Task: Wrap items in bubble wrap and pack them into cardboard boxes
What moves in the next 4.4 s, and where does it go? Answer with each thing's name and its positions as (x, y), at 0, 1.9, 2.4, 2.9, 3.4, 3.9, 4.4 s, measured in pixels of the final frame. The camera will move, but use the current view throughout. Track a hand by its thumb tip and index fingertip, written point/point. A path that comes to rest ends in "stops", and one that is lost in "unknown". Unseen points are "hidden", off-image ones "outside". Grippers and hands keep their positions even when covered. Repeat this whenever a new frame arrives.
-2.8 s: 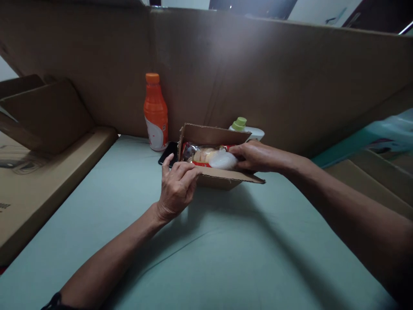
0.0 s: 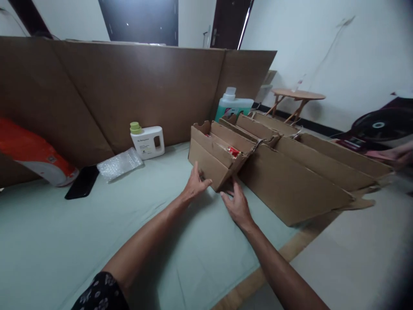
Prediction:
cardboard box with clear snack pack: (216, 155) hidden hidden (213, 147) stops
cardboard box with red-and-white pouch: hidden outside outside outside outside (37, 241) (66, 220)
left hand: (211, 180)/(201, 159) outside outside outside unknown

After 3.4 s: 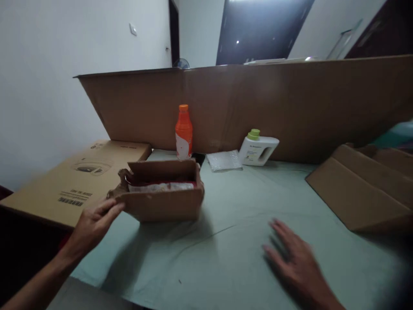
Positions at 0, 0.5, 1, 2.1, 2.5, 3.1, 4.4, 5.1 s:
cardboard box with red-and-white pouch: (147, 161) (199, 196) (196, 189) (231, 179) stops
bubble wrap strip: (224, 160) (224, 160) (228, 160) (306, 220) (306, 220) (279, 257) outside (230, 263)
right hand: (269, 244)/(270, 218) (231, 229)/(223, 211) (240, 164)/(239, 168) (257, 208)/(251, 194) (265, 208)/(259, 196) (291, 261)/(276, 252) (266, 303)/(242, 272) (244, 291)/(238, 262)

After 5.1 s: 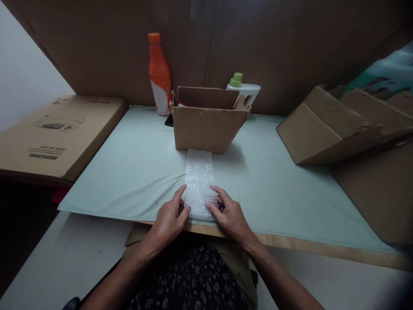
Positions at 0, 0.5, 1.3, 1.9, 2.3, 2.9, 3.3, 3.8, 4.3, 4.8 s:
bubble wrap strip: (199, 185) (199, 185) (198, 184) (198, 188) (200, 195) (195, 193) (204, 206) (232, 193) (238, 99) (199, 123)
left hand: (187, 206)/(185, 185) (187, 207)/(188, 190) (187, 201)/(189, 191) (189, 199)/(191, 189) (190, 207)/(192, 194) (184, 200)/(173, 180) (200, 209)/(194, 180) (194, 122)/(201, 111) (192, 134)/(199, 131) (189, 135)/(195, 125)
right hand: (208, 202)/(208, 187) (210, 220)/(203, 209) (210, 205)/(207, 197) (207, 210)/(203, 198) (207, 207)/(202, 197) (203, 200)/(200, 191) (207, 207)/(205, 200) (241, 192)/(237, 187) (247, 99)/(244, 93) (206, 121)/(199, 123)

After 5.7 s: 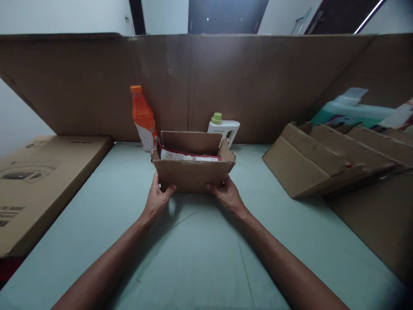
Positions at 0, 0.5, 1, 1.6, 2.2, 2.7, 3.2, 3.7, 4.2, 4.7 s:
cardboard box with red-and-white pouch: (192, 165) (147, 187) outside outside outside hidden hidden hidden hidden hidden
left hand: (174, 182)/(166, 167) (135, 215)/(126, 202) (280, 247)/(276, 218) (350, 287)/(335, 239) (353, 300)/(341, 250) outside/(286, 308) (186, 266)/(182, 232) (191, 297)/(185, 255) (188, 295)/(182, 255) (186, 294)/(181, 257)
right hand: (208, 184)/(213, 173) (186, 218)/(195, 188) outside outside outside/(401, 301) (292, 299)/(286, 277) (216, 287)/(210, 267) (214, 287)/(209, 265) (214, 290)/(209, 268) (214, 291)/(208, 270)

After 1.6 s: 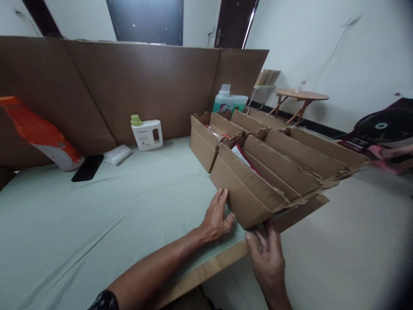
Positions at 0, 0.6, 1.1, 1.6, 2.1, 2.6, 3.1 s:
cardboard box with red-and-white pouch: (255, 185) (242, 182) outside stops
left hand: (233, 217)/(227, 189) (236, 225)/(230, 195) (185, 296)/(190, 256) (108, 269)/(107, 238) (110, 295)/(108, 258) (107, 296)/(104, 261) (106, 296)/(104, 263)
right hand: (247, 232)/(265, 214) (245, 227)/(259, 212) (196, 246)/(198, 232) (141, 271)/(138, 256) (140, 272)/(138, 255) (136, 275)/(136, 258) (136, 276)/(135, 260)

